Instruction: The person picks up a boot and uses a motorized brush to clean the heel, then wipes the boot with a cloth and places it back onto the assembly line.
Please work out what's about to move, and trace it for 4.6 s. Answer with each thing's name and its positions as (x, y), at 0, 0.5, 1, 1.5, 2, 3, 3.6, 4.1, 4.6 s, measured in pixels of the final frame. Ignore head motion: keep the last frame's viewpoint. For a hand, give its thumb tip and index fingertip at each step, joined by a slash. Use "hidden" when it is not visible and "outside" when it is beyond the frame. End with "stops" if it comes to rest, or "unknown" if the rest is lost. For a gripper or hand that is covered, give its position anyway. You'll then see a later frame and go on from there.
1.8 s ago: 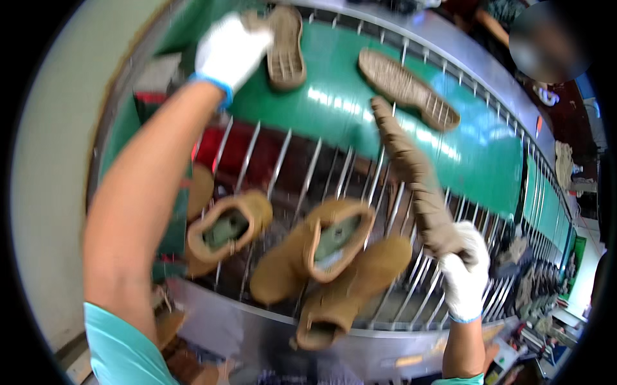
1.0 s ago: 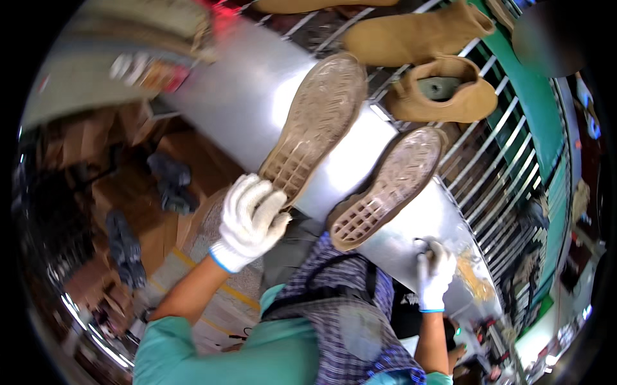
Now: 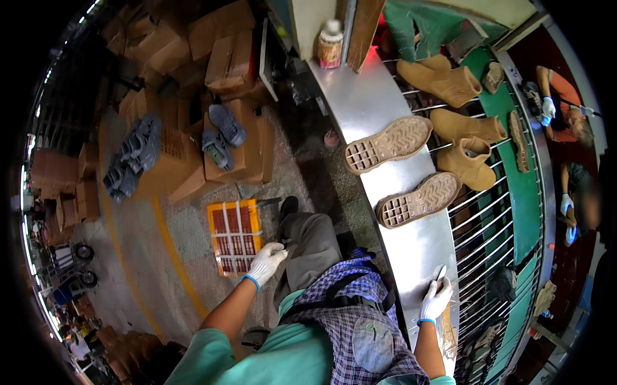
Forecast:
tan rubber sole: (418, 200) (418, 200) (418, 200) (413, 187) (410, 188) (427, 221) (384, 248) (383, 236) (384, 226)
tan rubber sole: (388, 144) (388, 144) (390, 129) (373, 96) stops
tan suede ankle boot: (467, 163) (467, 163) (467, 163) (472, 180) (431, 250) (392, 289) (340, 289) (346, 283) (343, 276)
left hand: (286, 252)/(281, 247) (288, 180)/(284, 170) (359, 167)/(367, 133) (383, 205)/(390, 182) (397, 193)/(399, 179) (451, 182)/(459, 171) (412, 243)/(421, 237) (382, 271)/(419, 238) (377, 259)/(414, 232)
right hand: (436, 282)/(446, 277) (422, 238)/(433, 237) (454, 188)/(475, 196) (496, 180)/(491, 174) (425, 241)/(429, 248) (428, 290)/(411, 259) (379, 289)/(366, 260) (363, 274)/(356, 254) (369, 271)/(356, 250)

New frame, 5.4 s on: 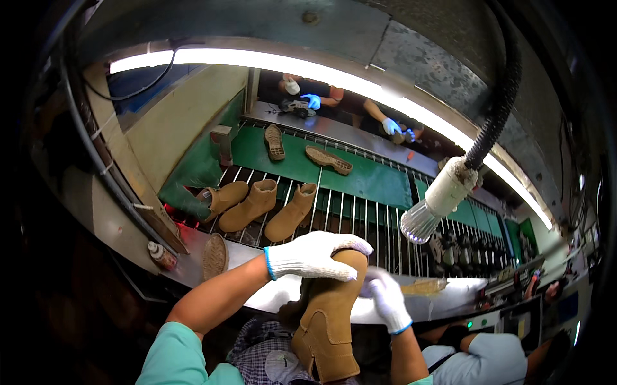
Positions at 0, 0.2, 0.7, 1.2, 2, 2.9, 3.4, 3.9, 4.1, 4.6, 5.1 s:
tan rubber sole: (301, 300) (336, 282) (360, 276) (372, 268) (329, 294) (360, 282) (355, 272) (365, 300) (362, 320) (358, 242) (333, 275)
tan suede ankle boot: (329, 316) (355, 312) (380, 308) (377, 301) (297, 311) (322, 296) (327, 299) (331, 300) (329, 308) (330, 294) (318, 276)
left hand: (354, 277)/(366, 247) (356, 288)/(359, 242) (385, 253)/(389, 238) (377, 284)/(379, 241) (318, 237)/(325, 243) (349, 223)/(340, 227) (349, 218)/(344, 223) (339, 225)/(341, 226) (339, 227)/(338, 231) (298, 255)/(311, 257) (309, 295)/(313, 262)
right hand: (367, 279)/(361, 266) (382, 266)/(382, 232) (404, 269)/(398, 240) (398, 261)/(399, 231) (339, 279)/(347, 258) (360, 251)/(351, 235) (345, 280)/(359, 243) (340, 269)/(353, 232) (335, 271)/(353, 236) (370, 274)/(393, 231) (345, 265)/(332, 251)

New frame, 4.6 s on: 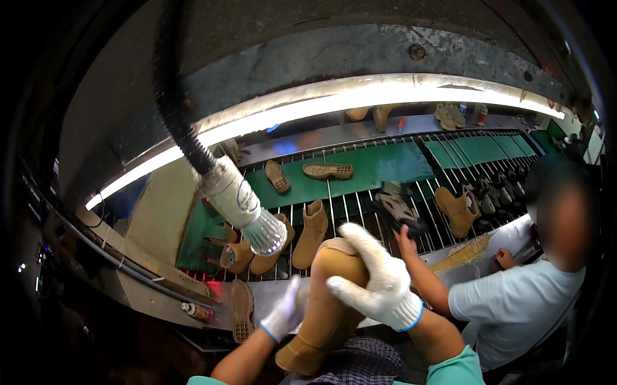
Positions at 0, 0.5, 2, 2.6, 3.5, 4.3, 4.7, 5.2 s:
tan rubber sole: (342, 247) (352, 283) (360, 257) (327, 289) (327, 280) (327, 276) (299, 297) (331, 294)
tan suede ankle boot: (324, 308) (337, 286) (344, 278) (320, 309) (320, 297) (322, 297) (323, 310) (340, 305)
small knife with yellow handle: (414, 281) (414, 281) hidden (334, 309) (329, 313) (348, 285) (395, 283) (366, 297)
left hand: (299, 275)/(319, 272) (327, 310)/(328, 276) (354, 282)/(332, 263) (321, 317)/(299, 300) (324, 310)/(303, 291) (329, 300)/(321, 279) (351, 277)/(343, 259) (315, 321)/(302, 301)
right hand: (337, 284)/(353, 229) (360, 269)/(348, 259) (391, 268)/(398, 257) (350, 307)/(348, 314) (329, 319)/(334, 323) (347, 286)/(350, 292) (392, 291)/(392, 295) (368, 303)/(373, 292)

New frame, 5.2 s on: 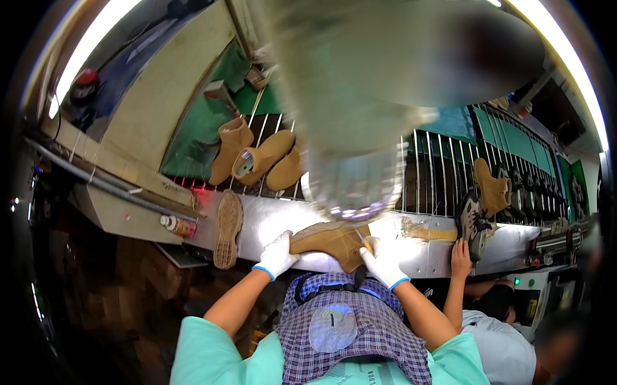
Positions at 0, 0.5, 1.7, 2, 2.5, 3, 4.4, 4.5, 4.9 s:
tan rubber sole: (326, 228) (342, 214) (361, 213) (359, 193) (357, 166) hidden (465, 201) (465, 201) hidden
tan rubber sole: (228, 229) (228, 229) (228, 229) (228, 229) (228, 229) (228, 229) (247, 244) (249, 249) (313, 300)
tan suede ankle boot: (335, 244) (345, 233) (356, 242) (332, 249) (367, 179) (373, 124) stops
tan suede ankle boot: (287, 167) (287, 167) (287, 167) (287, 167) (287, 167) (296, 173) (329, 229) (339, 252) (348, 318)
small knife with yellow handle: (365, 243) (337, 232) (419, 233) (418, 248) stops
left hand: (302, 255)/(292, 229) (330, 234)/(327, 216) (333, 251)/(338, 226) (265, 304)/(257, 290) (263, 310)/(261, 310) (233, 280)/(231, 275) (252, 207)/(255, 206) (254, 216)/(260, 211) (319, 274)/(328, 251)
right hand: (365, 250)/(371, 237) (341, 238)/(340, 228) (406, 235)/(414, 235) (357, 229)/(358, 208) (386, 154)/(403, 148) (329, 153)/(338, 147) (356, 225)/(347, 226) (355, 246)/(347, 243) (377, 293)/(345, 293)

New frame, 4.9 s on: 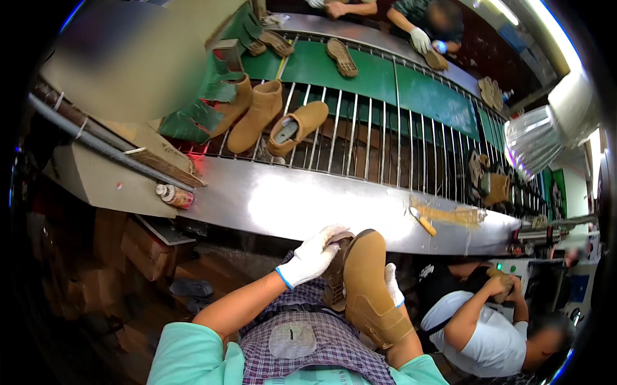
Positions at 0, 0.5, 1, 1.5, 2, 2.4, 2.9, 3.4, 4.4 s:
tan rubber sole: (335, 272) (331, 272) (317, 266) (353, 144) (348, 192) (366, 205) (385, 185) (377, 181) (426, 229)
tan suede ankle boot: (372, 289) (355, 304) (347, 300) (342, 252) (367, 259) (387, 265) (400, 251) (394, 245) (371, 243)
left hand: (334, 246)/(342, 222) (348, 293)/(348, 243) (335, 284)/(333, 238) (367, 197)/(379, 126) (343, 227)/(333, 162) (395, 154)/(392, 140) (386, 189)/(404, 145) (378, 246)/(361, 148) (387, 131)/(393, 138)
right hand: (392, 264)/(358, 266) (362, 284)/(343, 281) (352, 277)/(333, 276) (380, 226)/(346, 214) (391, 181)/(387, 128) (419, 212)/(400, 145) (427, 186)/(418, 141) (440, 156)/(411, 126) (403, 161)/(398, 152)

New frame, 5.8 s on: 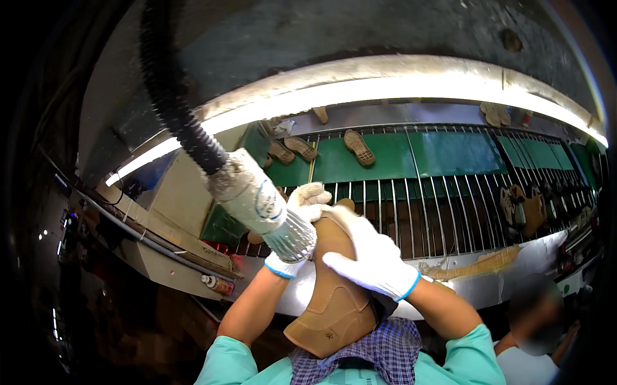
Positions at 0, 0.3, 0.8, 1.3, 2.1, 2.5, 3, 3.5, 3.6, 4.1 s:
tan rubber sole: (374, 289) (375, 277) (377, 306) (351, 259) (378, 274) (369, 266) (375, 267) (342, 263) (338, 272) (350, 281)
tan suede ankle boot: (333, 294) (339, 291) (340, 306) (335, 290) (337, 268) (354, 267) (360, 267) (329, 283) (332, 292) (347, 301)
small knife with yellow handle: (441, 287) (441, 287) (441, 287) (441, 287) (441, 287) (441, 287) (441, 287) (439, 281) (434, 283) (332, 298)
left hand: (319, 206)/(318, 185) (345, 275)/(351, 227) (349, 283)/(341, 231) (310, 282)/(317, 269) (328, 292)/(335, 248) (351, 290)/(363, 248) (358, 284)/(363, 250) (319, 271)/(310, 260) (319, 286)/(308, 283) (335, 305)/(320, 277)
right hand: (331, 257)/(345, 206) (351, 265)/(364, 190) (346, 275)/(352, 217) (399, 260)/(380, 230) (399, 275)/(393, 257) (368, 275)/(370, 256) (372, 266)/(374, 256) (439, 294)/(446, 285) (435, 291)/(442, 280) (350, 299)/(350, 307)

